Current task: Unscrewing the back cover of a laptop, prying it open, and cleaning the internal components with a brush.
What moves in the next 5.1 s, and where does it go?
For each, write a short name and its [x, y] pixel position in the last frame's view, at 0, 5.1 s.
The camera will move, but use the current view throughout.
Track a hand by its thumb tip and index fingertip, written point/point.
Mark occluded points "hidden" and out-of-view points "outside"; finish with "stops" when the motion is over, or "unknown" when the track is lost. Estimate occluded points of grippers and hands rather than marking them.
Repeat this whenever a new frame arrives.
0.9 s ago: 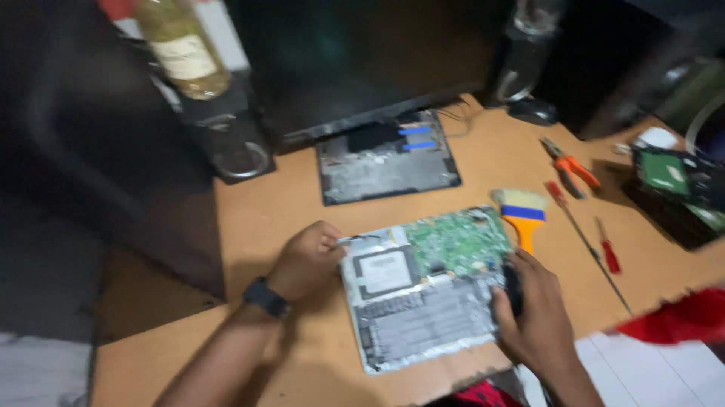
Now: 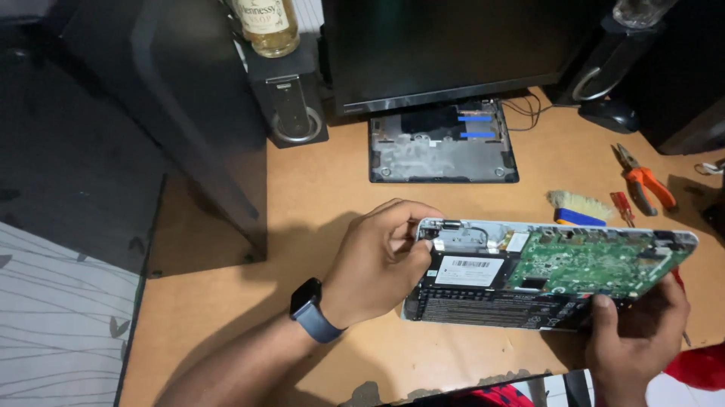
open laptop with exposed green motherboard and battery: [544, 275] [564, 288]
left hand: [420, 243]/[441, 227] [407, 245]/[380, 248]

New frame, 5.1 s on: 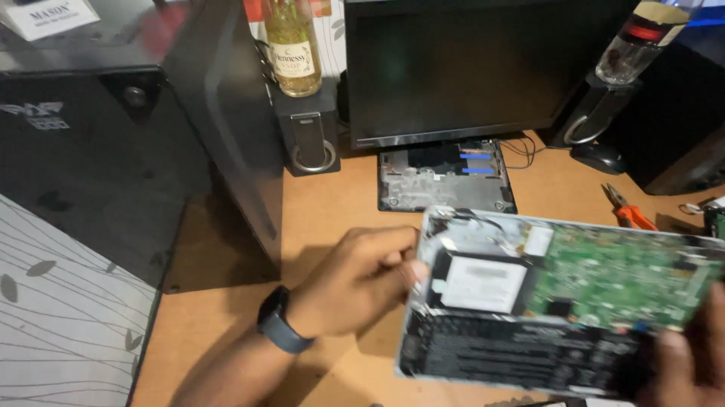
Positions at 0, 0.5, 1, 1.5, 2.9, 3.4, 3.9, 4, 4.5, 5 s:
open laptop with exposed green motherboard and battery: [561, 308] [440, 299] [455, 303] [463, 304] [468, 306] stops
orange-handled paintbrush with blue band: hidden [575, 257] [575, 257] [575, 257] [575, 257] [575, 257] [575, 257] [575, 257] [584, 250] [500, 187]
left hand: [423, 263]/[395, 268] [368, 240]/[362, 247] [375, 242]/[368, 248] [372, 253]/[376, 264] [397, 271]/[386, 256] [383, 216]/[393, 212] [383, 215]/[394, 215] [384, 215]/[394, 216] [385, 221]/[396, 220] [389, 222]/[397, 223]

